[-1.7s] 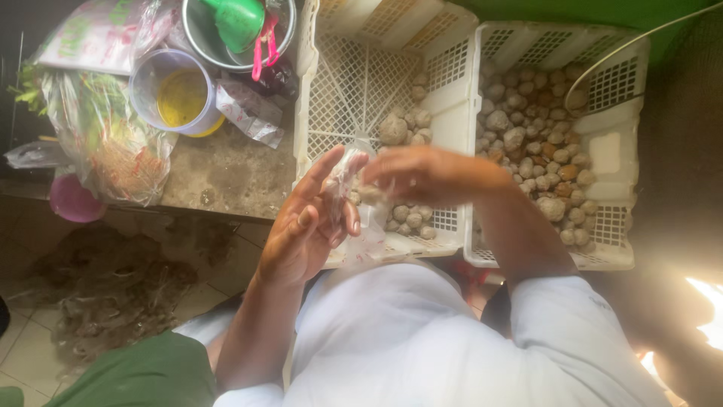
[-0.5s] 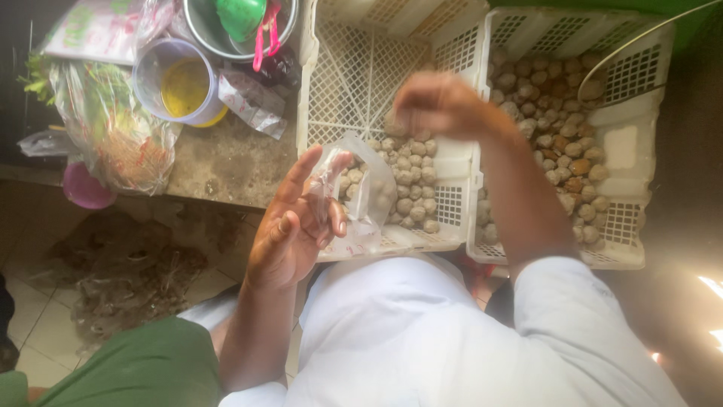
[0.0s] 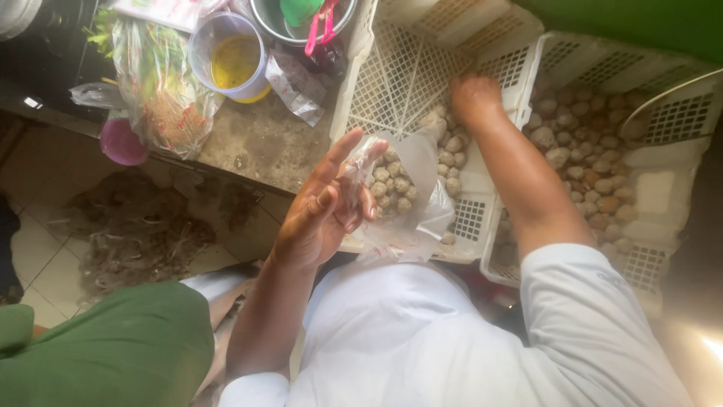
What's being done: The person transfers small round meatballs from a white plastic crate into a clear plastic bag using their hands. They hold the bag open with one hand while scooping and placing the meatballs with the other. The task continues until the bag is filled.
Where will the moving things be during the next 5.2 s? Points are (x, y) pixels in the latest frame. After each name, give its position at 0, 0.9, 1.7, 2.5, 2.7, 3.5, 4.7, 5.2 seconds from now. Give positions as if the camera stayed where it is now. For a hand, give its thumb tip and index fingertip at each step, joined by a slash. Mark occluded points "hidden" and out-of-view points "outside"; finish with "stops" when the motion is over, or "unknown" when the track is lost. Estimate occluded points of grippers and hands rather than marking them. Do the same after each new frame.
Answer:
clear plastic bag: (401, 194) (404, 184) (385, 187) (434, 195) (432, 199) (407, 196) (418, 186) (407, 206)
large round meatball: (433, 124) (433, 124) (433, 124) (433, 124) (433, 124) (433, 124) (441, 113) (464, 104)
left hand: (325, 190)/(353, 129) (329, 190)/(359, 131) (330, 169)/(365, 115) (351, 199)/(375, 138) (351, 195)/(374, 133) (332, 200)/(364, 139) (333, 198)/(359, 135) (341, 184)/(371, 124)
right hand: (460, 91)/(459, 85) (460, 80)/(460, 75) (458, 173)/(447, 157) (445, 103)/(437, 96) (458, 84)/(459, 70) (461, 100)/(462, 101) (441, 99)/(445, 93) (434, 179)/(415, 162)

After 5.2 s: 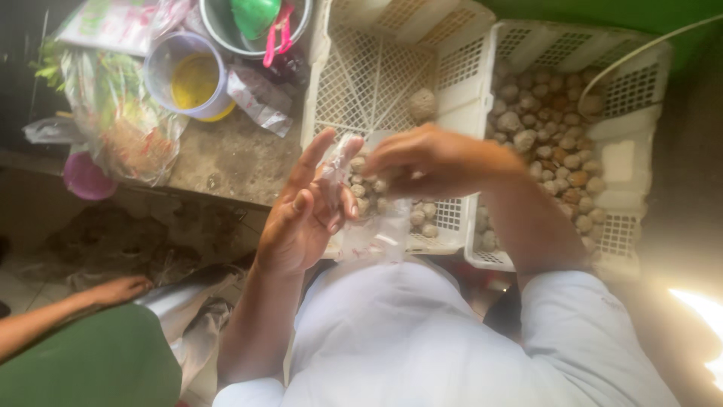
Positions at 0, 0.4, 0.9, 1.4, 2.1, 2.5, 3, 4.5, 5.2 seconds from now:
left hand: (299, 196)/(326, 132) (285, 202)/(314, 137) (300, 196)/(331, 132) (294, 205)/(325, 140) (290, 204)/(322, 141) (293, 202)/(328, 138) (285, 203)/(322, 140) (288, 206)/(323, 139) (296, 205)/(326, 140)
right hand: (399, 179)/(378, 165) (425, 129)/(419, 123) (414, 168)/(399, 153) (420, 126)/(416, 122) (465, 146)/(451, 109) (421, 128)/(417, 127) (425, 149)/(421, 143) (390, 158)/(385, 156) (412, 175)/(403, 166)

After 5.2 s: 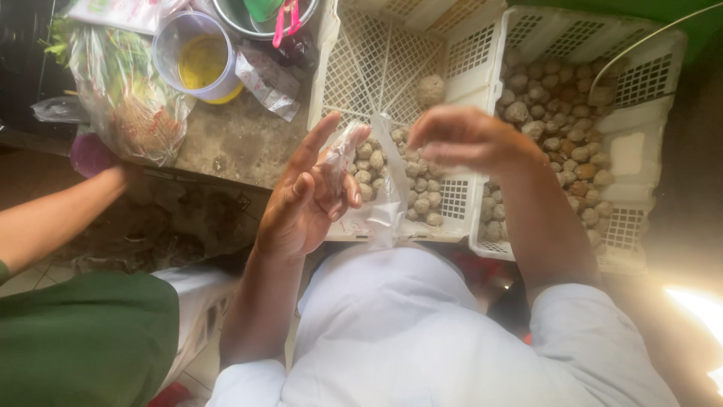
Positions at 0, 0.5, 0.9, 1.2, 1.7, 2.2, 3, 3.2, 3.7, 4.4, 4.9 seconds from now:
clear plastic bag: (375, 187) (383, 175) (377, 178) (376, 190) (382, 164) (384, 177) (378, 176) (379, 177) (375, 180) (389, 176) (379, 181)
left hand: (299, 179)/(331, 118) (298, 182)/(330, 121) (300, 178)/(332, 116) (305, 177)/(337, 116) (294, 180)/(326, 117) (299, 182)/(331, 120) (302, 182)/(334, 122) (302, 180)/(333, 120) (307, 170)/(341, 108) stops
right hand: (416, 160)/(407, 152) (426, 145)/(419, 140) (435, 136)/(429, 134) (368, 179)/(356, 165) (395, 133)/(395, 123) (433, 130)/(426, 122) (412, 136)/(406, 128) (419, 124)/(415, 119) (388, 169)/(380, 157) (440, 138)/(439, 139) (360, 170)/(354, 151)

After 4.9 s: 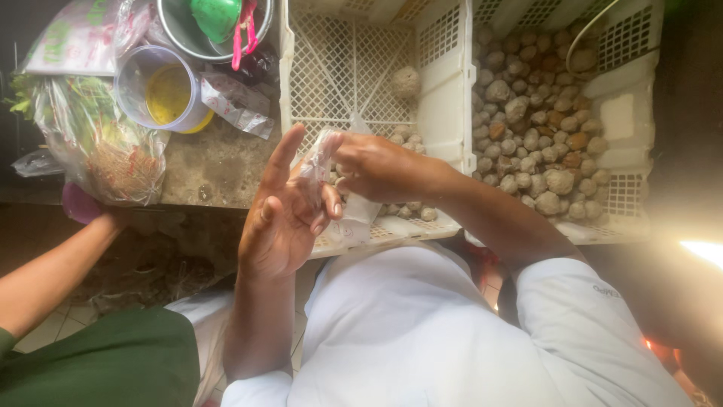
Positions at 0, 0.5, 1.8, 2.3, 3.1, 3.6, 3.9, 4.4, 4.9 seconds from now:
clear plastic bag: (348, 198) (353, 186) (359, 192) (361, 196) (359, 194) (373, 206) (353, 209) (359, 203) (358, 202)
left hand: (265, 203)/(296, 128) (270, 217)/(298, 140) (268, 208)/(301, 133) (264, 205)/(301, 130) (267, 206)/(300, 130) (269, 216)/(300, 137) (260, 225)/(290, 144) (261, 215)/(292, 137) (270, 212)/(301, 135)
right hand: (336, 182)/(326, 163) (411, 122)/(401, 113) (389, 144)/(387, 138) (395, 150)/(389, 144) (396, 125)/(386, 118) (418, 135)/(405, 124) (411, 145)/(407, 139) (400, 134)/(396, 132) (404, 158)/(408, 154)

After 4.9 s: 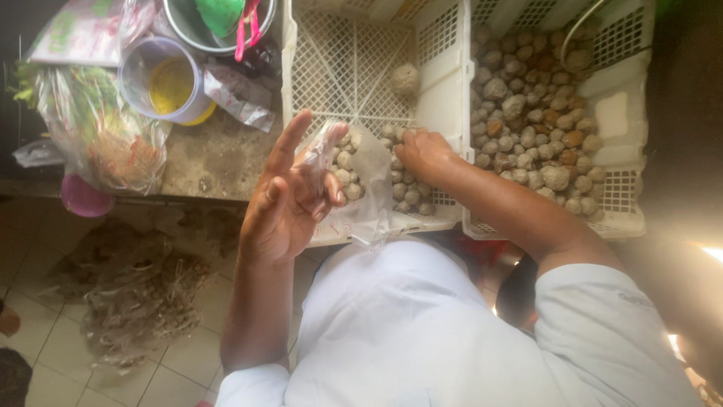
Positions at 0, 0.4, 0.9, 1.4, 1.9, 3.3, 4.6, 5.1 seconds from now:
clear plastic bag: (359, 181) (350, 195) (356, 177) (353, 177) (358, 178) (354, 178) (362, 180) (357, 181)
right hand: (403, 152)/(407, 148) (378, 186)/(369, 178) (405, 134)/(397, 128) (403, 166)/(396, 156) (387, 141)/(381, 142) (411, 149)/(408, 146) (397, 147)/(402, 149) (406, 180)/(386, 168)

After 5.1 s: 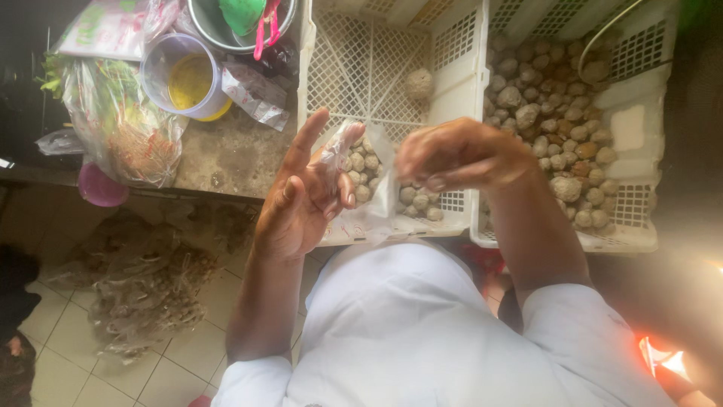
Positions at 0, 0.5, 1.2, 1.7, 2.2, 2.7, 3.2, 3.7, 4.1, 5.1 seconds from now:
clear plastic bag: (366, 181) (368, 177) (367, 187) (376, 172) (372, 179) (365, 104) (388, 52) (422, 48) (415, 57) (412, 52)
left hand: (285, 184)/(318, 112) (280, 187)/(313, 116) (291, 179)/(325, 110) (280, 181)/(315, 113) (285, 180)/(322, 110) (238, 42)/outside (297, 49)/(312, 0) (369, 90)/(376, 34) (361, 95)/(369, 35) (358, 97)/(370, 35)
right hand: (414, 182)/(396, 170) (416, 127)/(412, 126) (382, 177)/(371, 167) (416, 137)/(407, 128) (416, 164)/(400, 155) (403, 101)/(419, 71) (433, 39)/(429, 39) (409, 140)/(407, 137) (406, 142)/(406, 135) (417, 148)/(419, 145)

